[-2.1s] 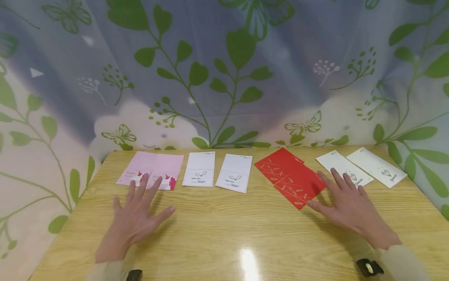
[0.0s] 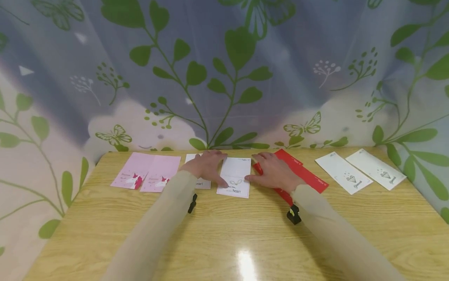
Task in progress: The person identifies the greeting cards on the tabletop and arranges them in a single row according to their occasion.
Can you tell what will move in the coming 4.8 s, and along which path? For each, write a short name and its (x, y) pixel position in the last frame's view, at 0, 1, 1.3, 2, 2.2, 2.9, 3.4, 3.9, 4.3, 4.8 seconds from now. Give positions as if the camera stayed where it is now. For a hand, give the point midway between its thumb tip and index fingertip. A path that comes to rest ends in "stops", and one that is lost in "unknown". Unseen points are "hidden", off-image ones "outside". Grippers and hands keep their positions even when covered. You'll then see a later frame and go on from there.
white greeting card with heart text: (234, 177) (234, 178) (234, 177) (231, 180) (228, 184) (210, 202) (185, 216) (170, 222) (158, 224) (137, 224)
left hand: (228, 168) (228, 169) (226, 164) (220, 165) (217, 168) (198, 184) (176, 195) (164, 196) (153, 198) (135, 200)
right hand: (248, 166) (244, 166) (244, 161) (243, 165) (240, 167) (224, 182) (204, 195) (189, 198) (177, 199) (158, 200)

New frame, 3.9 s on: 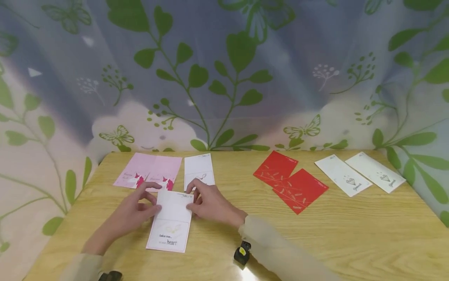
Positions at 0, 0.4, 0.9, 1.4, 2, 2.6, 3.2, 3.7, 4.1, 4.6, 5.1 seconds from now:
white greeting card with heart text: (170, 221) (159, 222) (138, 223) (117, 227) (94, 235) (89, 234) (89, 235) (92, 234) stops
left hand: (165, 195) (154, 197) (137, 199) (117, 204) (100, 209) (97, 210) (100, 211) (99, 212) (101, 210) (107, 201) (124, 184)
right hand: (190, 198) (178, 198) (159, 199) (142, 202) (123, 208) (120, 208) (126, 214) (127, 209) (137, 208) (147, 208) (169, 182)

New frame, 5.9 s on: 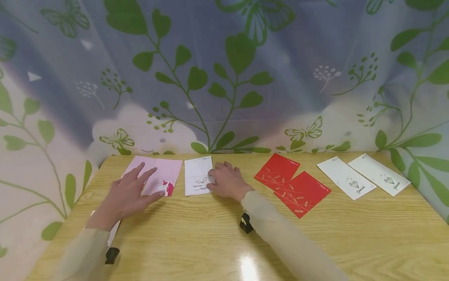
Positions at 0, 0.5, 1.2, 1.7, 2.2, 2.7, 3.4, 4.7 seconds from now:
white greeting card with heart text: (199, 176) (202, 189) (202, 191) (203, 191) (203, 189) (196, 192) (189, 202) (150, 233)
left hand: (164, 178) (192, 177) (196, 181) (197, 178) (196, 174) (190, 175) (181, 181) (149, 204)
right hand: (211, 182) (213, 189) (212, 179) (216, 173) (214, 168) (208, 172) (201, 179) (168, 205)

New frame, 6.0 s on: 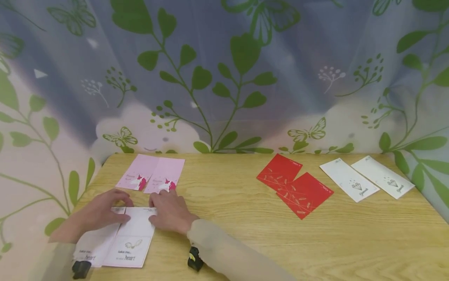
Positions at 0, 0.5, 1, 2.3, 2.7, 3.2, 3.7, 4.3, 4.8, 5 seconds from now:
pink unicorn greeting card: (165, 175) (165, 175) (165, 175) (165, 175) (179, 180) (179, 181) (183, 179) (190, 177) (191, 179) (191, 184)
pink unicorn greeting card: (138, 173) (138, 173) (138, 173) (138, 173) (151, 173) (150, 185) (153, 171) stops
left hand: (137, 210) (136, 210) (136, 210) (157, 172) (170, 176) (179, 171) (180, 166) (183, 160) stops
right hand: (156, 209) (155, 209) (154, 209) (181, 175) (189, 172) (195, 172) (197, 170) (202, 157) (203, 159) (203, 163)

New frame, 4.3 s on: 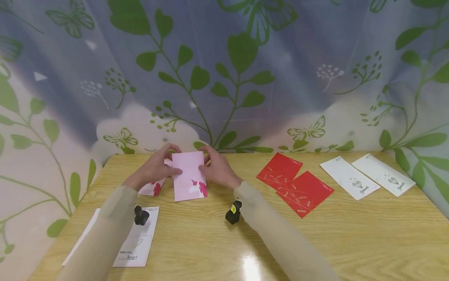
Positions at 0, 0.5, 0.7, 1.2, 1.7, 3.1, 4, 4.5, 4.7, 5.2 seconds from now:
pink unicorn greeting card: (189, 176) (190, 179) (191, 183) (190, 198) (189, 215) (179, 233) stops
pink unicorn greeting card: (152, 187) (152, 187) (152, 187) (152, 187) (152, 187) (152, 187) (152, 187) (152, 187) (152, 187) (153, 176)
left hand: (183, 160) (183, 161) (183, 164) (182, 175) (181, 190) (177, 205) (176, 207) (172, 191) (162, 176) (154, 173)
right hand: (201, 157) (203, 159) (203, 163) (203, 174) (202, 189) (197, 205) (195, 209) (194, 206) (193, 204) (195, 188)

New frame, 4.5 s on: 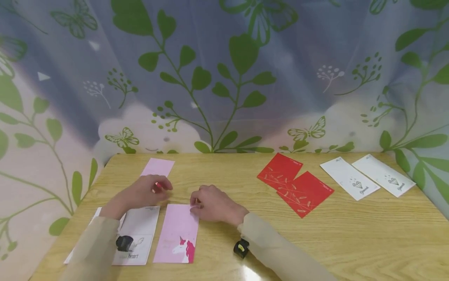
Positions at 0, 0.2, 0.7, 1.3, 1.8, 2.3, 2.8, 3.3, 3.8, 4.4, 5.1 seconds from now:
pink unicorn greeting card: (156, 169) (156, 169) (154, 176) (157, 177) (165, 173) (181, 165) (198, 168) (207, 174) (209, 184) (217, 202) (217, 226)
left hand: (173, 191) (163, 176) (155, 173) (158, 171) (162, 164) (172, 158) (186, 159) (195, 158) (197, 165) (204, 181) (208, 197)
right hand: (194, 205) (194, 203) (196, 188) (205, 173) (205, 173) (206, 167) (212, 149) (217, 153) (219, 161) (225, 175) (229, 197)

